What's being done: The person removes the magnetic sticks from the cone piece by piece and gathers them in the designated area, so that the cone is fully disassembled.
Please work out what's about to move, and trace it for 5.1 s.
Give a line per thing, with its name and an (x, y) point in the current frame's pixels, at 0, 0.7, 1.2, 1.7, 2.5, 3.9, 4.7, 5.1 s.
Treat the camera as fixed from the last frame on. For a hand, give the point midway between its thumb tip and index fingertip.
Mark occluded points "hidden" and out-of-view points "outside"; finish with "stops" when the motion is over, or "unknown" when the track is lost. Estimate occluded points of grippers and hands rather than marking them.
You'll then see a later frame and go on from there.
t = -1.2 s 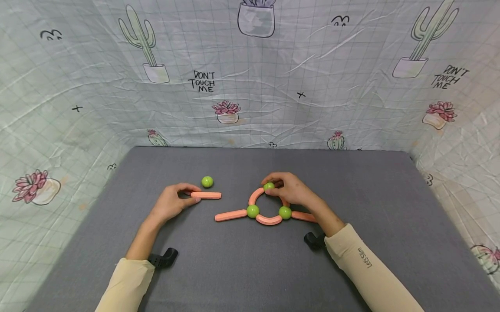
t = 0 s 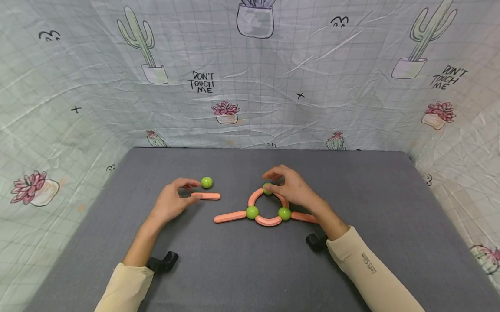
straight pink magnetic stick: (230, 216) (230, 216) (230, 216) (230, 216) (230, 216) (218, 210) (204, 206) (202, 206)
left hand: (199, 192) (222, 202) (230, 213) (232, 218) (232, 217) (219, 210) (204, 208) (202, 207)
right hand: (262, 184) (252, 201) (250, 210) (246, 214) stops

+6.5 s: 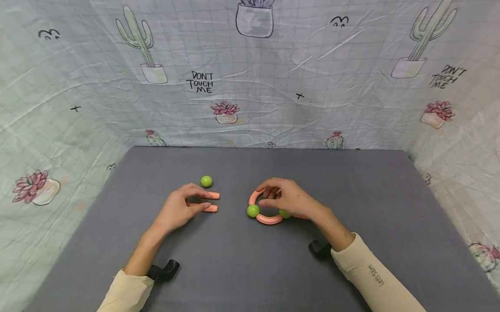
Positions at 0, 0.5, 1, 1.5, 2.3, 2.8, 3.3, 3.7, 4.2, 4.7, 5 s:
straight pink magnetic stick: (315, 217) (315, 217) (315, 217) (315, 217) (315, 217) (312, 215) (312, 215) (312, 214) (312, 213) (318, 206) (322, 201)
left hand: (210, 203) (231, 203) (246, 205) (259, 206) (272, 210) (282, 213) (288, 213) stops
right hand: (257, 200) (274, 193) (285, 197) (290, 203) (294, 212) (298, 215) (301, 217) (301, 217) (303, 216) (310, 209) (314, 201)

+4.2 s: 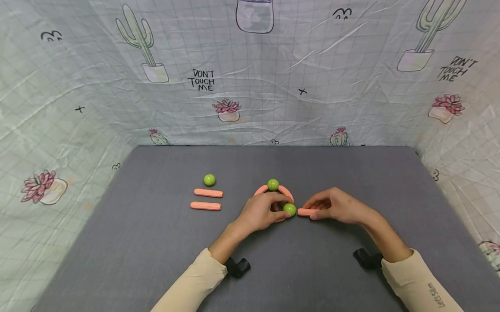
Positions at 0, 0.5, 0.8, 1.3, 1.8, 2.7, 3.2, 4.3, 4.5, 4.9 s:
straight pink magnetic stick: (312, 212) (319, 205) (324, 199) (332, 189) (337, 183) stops
green magnetic ball: (273, 185) (273, 185) (273, 185) (273, 185) (273, 185) (280, 185) (281, 184) (286, 186) stops
green magnetic ball: (290, 210) (289, 209) (289, 210) (288, 210) (288, 211) (286, 214) (282, 213) (275, 212) stops
curved pink magnetic stick: (287, 192) (287, 192) (287, 192) (287, 192) (287, 192) (291, 198) (289, 199) (289, 203) stops
curved pink magnetic stick: (260, 190) (260, 190) (260, 190) (260, 190) (260, 190) (266, 186) (265, 185) (270, 182) stops
left hand: (290, 210) (289, 210) (289, 211) (289, 211) (289, 212) (284, 212) (279, 213) (274, 216) stops
right hand: (306, 214) (313, 207) (318, 199) (326, 189) (331, 183) (334, 177) (340, 181) (313, 188) (305, 193) (293, 204)

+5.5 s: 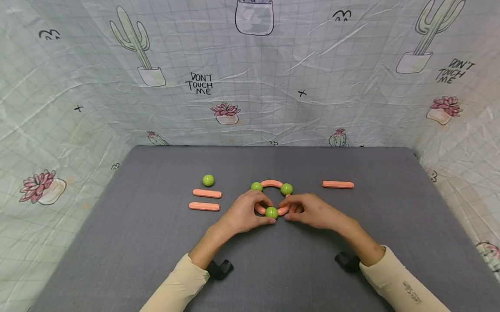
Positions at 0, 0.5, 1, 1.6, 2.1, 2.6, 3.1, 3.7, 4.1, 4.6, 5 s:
green magnetic ball: (287, 189) (288, 191) (285, 192) (287, 189) (285, 189) (284, 190) (280, 191) (275, 192) stops
green magnetic ball: (256, 187) (257, 188) (255, 192) (259, 198) (259, 203) (261, 205) (257, 210) (253, 213) stops
green magnetic ball: (271, 213) (271, 215) (266, 222) (263, 229) (259, 235) (259, 238) (257, 241) (256, 245) stops
curved pink magnetic stick: (284, 209) (286, 210) (293, 209) (299, 201) (300, 198) (299, 196) (294, 194) (289, 193) (289, 193) (290, 196) (296, 196)
curved pink magnetic stick: (271, 183) (273, 185) (270, 187) (271, 187) (269, 191) (268, 192) stops
curved pink magnetic stick: (260, 208) (260, 209) (254, 214) (253, 219) (250, 224) (251, 227) (248, 226) (245, 230) stops
left hand: (273, 216) (272, 217) (267, 224) (263, 233) (260, 240) (266, 219) (271, 192) (276, 193) stops
right hand: (281, 214) (281, 217) (289, 217) (296, 211) (299, 204) (296, 197) (291, 197) (287, 197) (287, 198) (289, 201) (291, 199)

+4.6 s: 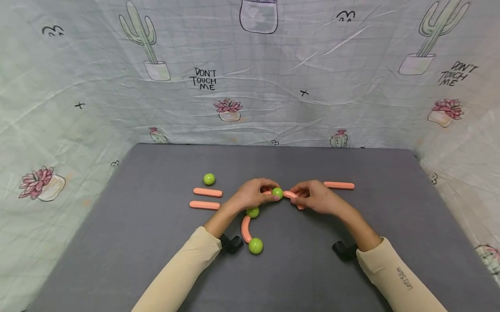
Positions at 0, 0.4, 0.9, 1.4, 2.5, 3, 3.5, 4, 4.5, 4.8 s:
curved pink magnetic stick: (291, 195) (298, 196) (308, 195) (319, 199) (342, 203) (351, 203) (353, 203) (354, 203) stops
left hand: (280, 195) (278, 194) (278, 194) (278, 194) (277, 194) (276, 194) (274, 194) (270, 195) (266, 197) (264, 197)
right hand: (290, 200) (292, 198) (301, 197) (312, 204) (333, 204) (345, 204) (347, 204) (348, 203) (340, 191) (325, 189)

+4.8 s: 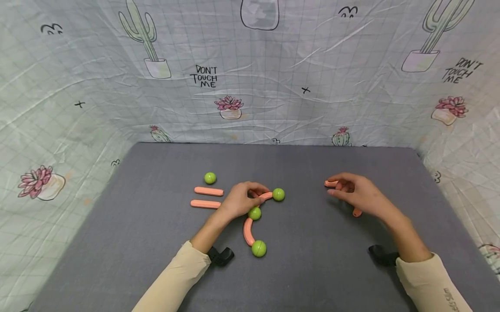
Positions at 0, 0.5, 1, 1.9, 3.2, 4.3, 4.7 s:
green magnetic ball: (279, 194) (278, 191) (278, 192) (277, 194) (277, 182) (259, 180) (251, 178)
left hand: (265, 196) (265, 196) (265, 197) (266, 198) (261, 204) (257, 212) (257, 213)
right hand: (328, 188) (298, 192) (280, 194) (271, 197) (273, 184) (256, 181) (249, 179)

